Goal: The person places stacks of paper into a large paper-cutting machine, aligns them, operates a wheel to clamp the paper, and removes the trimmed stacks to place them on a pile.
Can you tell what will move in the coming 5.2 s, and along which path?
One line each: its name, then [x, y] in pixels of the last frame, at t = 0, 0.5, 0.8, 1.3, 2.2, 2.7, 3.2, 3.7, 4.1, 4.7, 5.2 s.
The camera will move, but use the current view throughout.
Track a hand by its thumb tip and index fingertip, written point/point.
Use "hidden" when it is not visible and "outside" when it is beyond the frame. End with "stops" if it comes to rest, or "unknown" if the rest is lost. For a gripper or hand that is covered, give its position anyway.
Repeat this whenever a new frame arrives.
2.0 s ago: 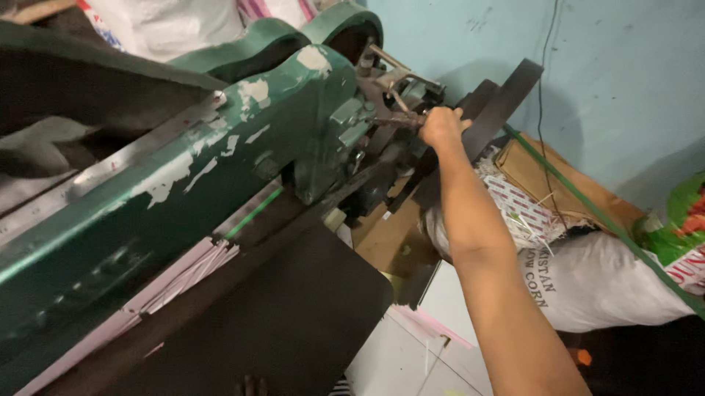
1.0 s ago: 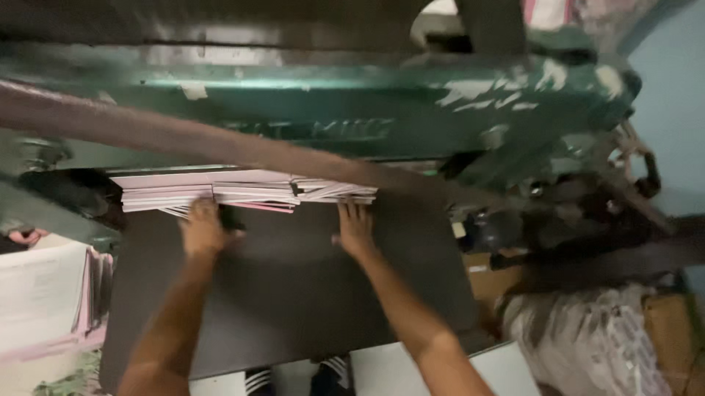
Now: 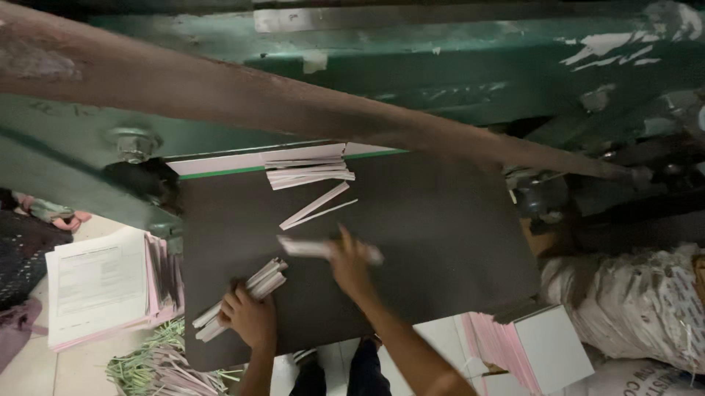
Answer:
bunch of pink and white paper strips: [303, 225] [313, 217] [312, 243] [329, 290] [391, 311] [343, 330] [274, 353] [175, 389] [175, 389] [175, 389] hidden
left hand: [258, 290]/[239, 287] [330, 270]/[312, 237] [310, 279]/[282, 232] [329, 321]/[313, 285] [457, 339]/[440, 345] [395, 385]/[369, 369] outside outside outside outside unknown
right hand: [337, 250]/[335, 235] [300, 211]/[310, 179] [297, 236]/[308, 206] [325, 327]/[324, 280] [413, 339]/[427, 328] outside outside outside outside outside unknown

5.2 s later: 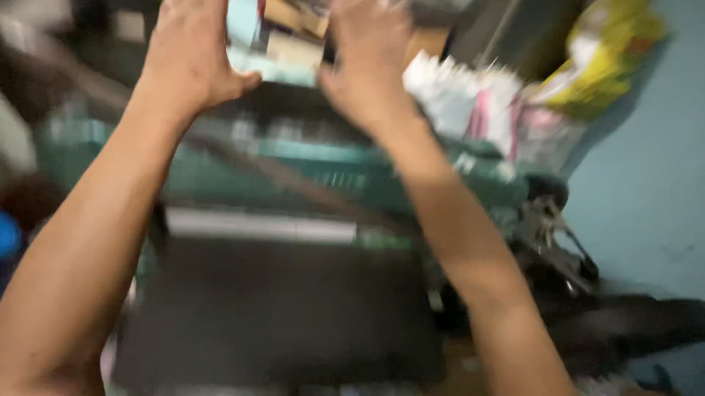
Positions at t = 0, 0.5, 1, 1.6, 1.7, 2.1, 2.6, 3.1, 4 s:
left hand: [256, 76]/[225, 6] [276, 24]/[262, 16] [290, 15]/outside [339, 27]/[332, 6] [471, 150]/[459, 136] outside [259, 3]/outside [275, 23]/outside [297, 27]/outside
right hand: [316, 70]/[331, 7] [274, 11]/[274, 2] [472, 50]/[460, 7] [429, 14]/[422, 12] [502, 17]/[495, 8] [362, 66]/[371, 14] [470, 56]/[454, 33] [383, 68]/[400, 10] [368, 63]/[380, 10]

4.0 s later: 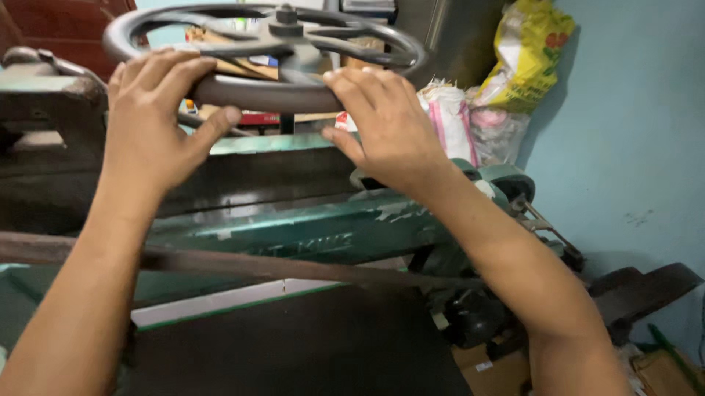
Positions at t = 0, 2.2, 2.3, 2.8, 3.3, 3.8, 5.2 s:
white paper stack with red spine: [312, 285] [312, 285] [312, 285] [312, 285] [314, 284] [326, 282] outside
right hand: [327, 133]/[329, 80] [421, 85]/[424, 94] unknown

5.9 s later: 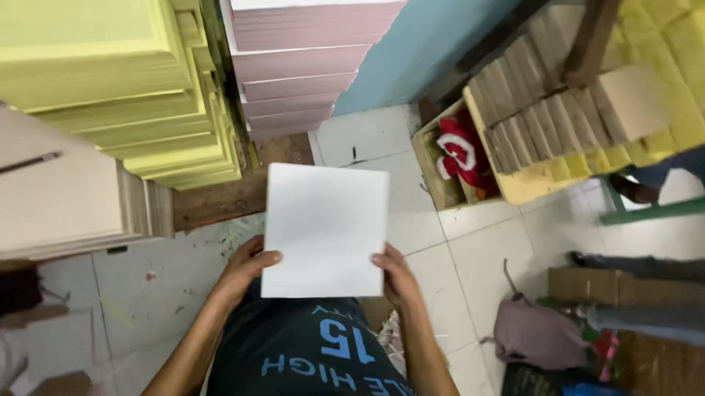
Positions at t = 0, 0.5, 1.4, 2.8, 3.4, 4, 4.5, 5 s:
white paper stack with red spine: [326, 231] [290, 172] [282, 165] hidden hidden hidden hidden hidden
left hand: [284, 263]/[278, 246] [268, 194]/[252, 196] [268, 184]/[261, 188] outside outside outside outside outside
right hand: [371, 258]/[375, 241] [321, 184]/[320, 176] [313, 168]/[321, 168] outside outside outside outside outside

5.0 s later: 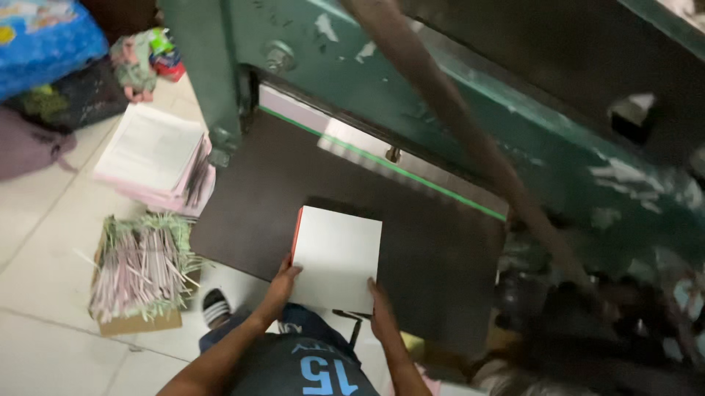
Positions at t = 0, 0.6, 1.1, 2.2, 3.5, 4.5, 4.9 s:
white paper stack with red spine: [337, 260] [294, 309] [317, 230] [303, 250] outside outside outside
left hand: [298, 264]/[294, 250] [264, 306]/[261, 293] [278, 268]/[270, 224] [251, 286]/[233, 243] outside outside outside
right hand: [372, 279]/[366, 278] [329, 319]/[333, 307] [337, 263]/[350, 232] [336, 269]/[337, 253] outside outside outside

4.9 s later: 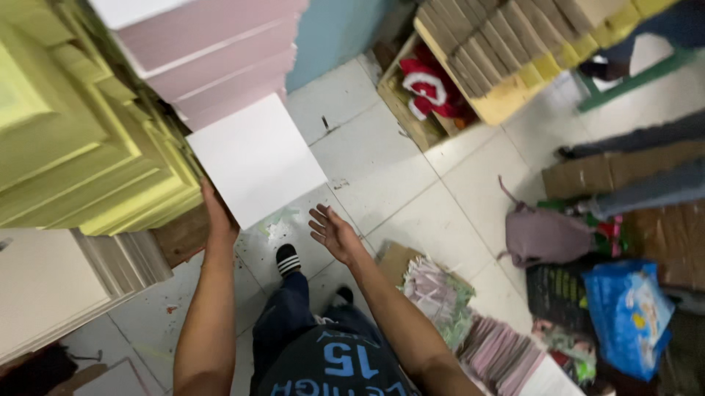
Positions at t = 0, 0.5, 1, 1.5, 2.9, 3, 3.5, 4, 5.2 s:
white paper stack with red spine: outside outside outside outside outside outside outside [429, 369] [257, 137]
left hand: [210, 166]/[229, 170] [329, 277]/[322, 269] outside outside outside outside outside [413, 369]/[404, 343] [236, 161]/[223, 163]
right hand: [335, 205]/[321, 205] [417, 353]/[420, 348] outside outside outside outside outside outside [300, 132]/[294, 123]

